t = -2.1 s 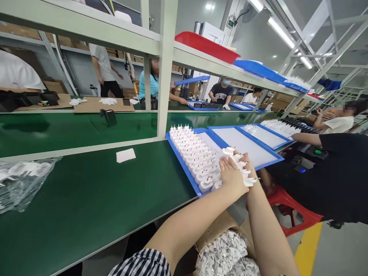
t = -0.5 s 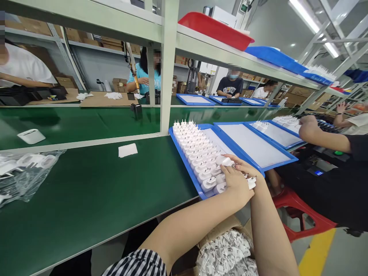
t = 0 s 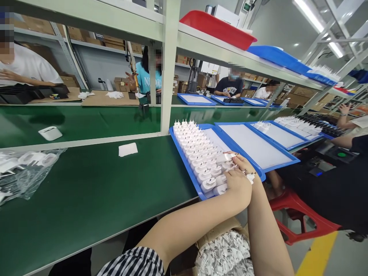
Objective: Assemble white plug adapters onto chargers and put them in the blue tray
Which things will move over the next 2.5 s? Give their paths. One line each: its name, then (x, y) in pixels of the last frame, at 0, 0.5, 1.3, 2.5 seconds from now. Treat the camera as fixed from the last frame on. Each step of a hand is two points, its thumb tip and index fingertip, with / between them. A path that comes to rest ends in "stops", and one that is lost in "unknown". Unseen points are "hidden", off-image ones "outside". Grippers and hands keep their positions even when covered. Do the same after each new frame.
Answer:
left hand: (242, 180)/(236, 170) (245, 180)/(241, 175) (144, 171)/(136, 167) (143, 172)/(140, 169)
right hand: (232, 157)/(227, 153) (235, 155)/(232, 155) (238, 150)/(234, 150) (230, 154)/(230, 158)

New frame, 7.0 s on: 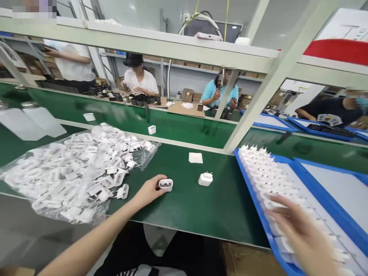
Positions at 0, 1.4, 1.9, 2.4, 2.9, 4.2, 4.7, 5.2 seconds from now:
white charger body: (166, 185) (160, 185) (163, 185) (165, 184) (166, 186) (203, 186) (199, 184) (199, 184)
white charger body: (152, 130) (152, 130) (152, 130) (152, 130) (152, 130) (160, 178) (154, 190) (154, 190)
white plug adapter cap: hidden (157, 198) (165, 183) (166, 182) (167, 183) hidden hidden hidden
white plug adapter cap: hidden hidden hidden hidden hidden hidden (132, 159) (156, 173)
left hand: (165, 187)/(167, 179) (155, 202)/(154, 204) (164, 187)/(166, 178) (164, 192)/(162, 189) (165, 194)/(162, 192) (165, 187)/(171, 175) (129, 162)/(133, 163) (150, 174)/(148, 176)
right hand: (241, 202)/(240, 184) (162, 197)/(158, 195) (166, 184)/(162, 179) (165, 189)/(165, 187) (168, 189)/(169, 189) (201, 184)/(199, 181) (176, 184)/(178, 178) (155, 177)/(156, 170)

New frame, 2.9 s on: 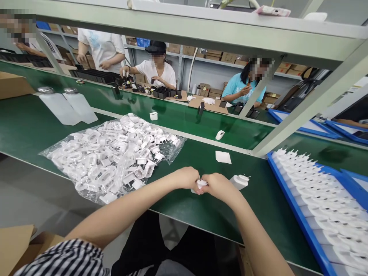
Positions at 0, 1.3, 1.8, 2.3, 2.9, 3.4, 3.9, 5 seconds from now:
white charger body: (201, 186) (238, 191) (240, 189) stops
white charger body: (220, 135) (200, 179) (192, 189) (192, 189) (194, 189) (196, 189) (199, 195) (243, 199)
white charger body: (154, 116) (154, 116) (154, 116) (154, 116) (154, 116) (154, 116) (154, 116) (202, 169)
white plug adapter cap: hidden hidden (161, 153) (198, 172) (195, 186) (197, 186) (200, 192) hidden
left hand: (201, 195)/(196, 191) (199, 187)/(203, 174) (159, 156)/(162, 157) (195, 172)/(191, 174) (195, 192)/(196, 185) (194, 196)/(188, 192) (193, 196)/(192, 191) (200, 178)/(200, 170)
right hand: (203, 190)/(204, 190) (237, 188)/(233, 185) (217, 186)/(216, 179) (197, 176)/(196, 169) (196, 189)/(193, 184) (199, 191)/(197, 194) (204, 199)/(202, 197) (215, 198)/(217, 204)

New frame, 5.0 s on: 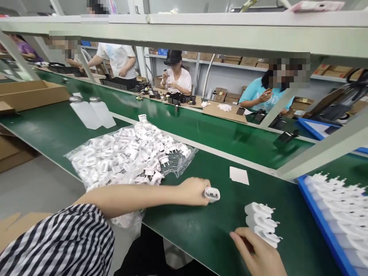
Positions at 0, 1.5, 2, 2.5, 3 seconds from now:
white charger body: (212, 195) (197, 225) (198, 240) (206, 237) (210, 233)
white plug adapter cap: hidden (203, 211) (208, 221) (211, 224) (212, 222)
left hand: (210, 200)/(210, 190) (202, 221)/(202, 203) (204, 242)/(206, 209) (208, 234)/(208, 217) (209, 235)/(198, 229)
right hand: (228, 234)/(230, 241) (206, 213)/(199, 207) (208, 225)/(205, 214) (211, 230)/(208, 214) (213, 229)/(213, 232)

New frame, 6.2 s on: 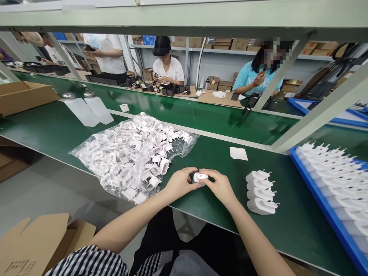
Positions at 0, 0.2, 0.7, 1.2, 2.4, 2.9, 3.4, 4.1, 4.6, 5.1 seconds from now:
white charger body: (200, 179) (200, 179) (201, 178) (207, 188) (275, 210) stops
white charger body: (124, 107) (124, 107) (124, 107) (124, 107) (124, 107) (162, 109) (206, 155) (209, 188) stops
white plug adapter cap: (201, 176) (201, 176) (202, 175) (208, 186) hidden hidden hidden hidden hidden hidden
white plug adapter cap: hidden hidden hidden hidden hidden hidden hidden (175, 154) (225, 195) (210, 185)
left hand: (199, 185)/(197, 172) (201, 182)/(200, 174) (198, 186)/(193, 181) (207, 197)/(201, 194) (190, 134)/(186, 120) (162, 115)/(160, 112) (207, 161)/(202, 154) (174, 159)/(176, 160) (214, 192)/(211, 187) (210, 192)/(209, 182)
right hand: (202, 179)/(198, 173) (202, 180)/(198, 170) (204, 181)/(202, 183) (212, 194)/(211, 194) unknown

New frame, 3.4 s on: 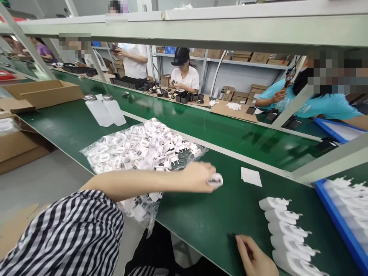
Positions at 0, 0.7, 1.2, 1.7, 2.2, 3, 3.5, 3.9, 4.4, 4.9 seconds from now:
white charger with plug: (273, 205) (273, 205) (273, 205) (273, 205) (273, 205) (273, 205) (273, 205) (277, 202) (274, 195) (297, 189)
white charger body: (281, 218) (281, 218) (281, 218) (281, 218) (281, 218) (281, 218) (281, 218) (281, 213) (277, 205) (303, 200)
white charger body: (287, 232) (287, 232) (287, 232) (287, 232) (287, 232) (287, 232) (287, 232) (292, 230) (287, 221) (316, 218)
white charger body: (292, 247) (292, 247) (292, 247) (292, 247) (292, 247) (292, 247) (292, 247) (301, 247) (295, 237) (323, 235)
white charger body: (297, 264) (297, 264) (297, 264) (297, 264) (297, 264) (297, 264) (297, 264) (298, 260) (293, 250) (318, 248)
white charger body: (216, 180) (213, 214) (213, 214) (213, 214) (216, 216) outside outside outside (291, 266) (314, 263)
white plug adapter cap: hidden (180, 168) (233, 234) (215, 212) (218, 214) outside hidden hidden hidden hidden
left hand: (214, 183)/(210, 173) (178, 174)/(180, 175) (220, 228)/(217, 219) (215, 221)/(214, 208) (209, 220)/(207, 217) outside/(261, 236) outside/(265, 221) outside/(267, 215) outside/(267, 204) outside/(300, 201)

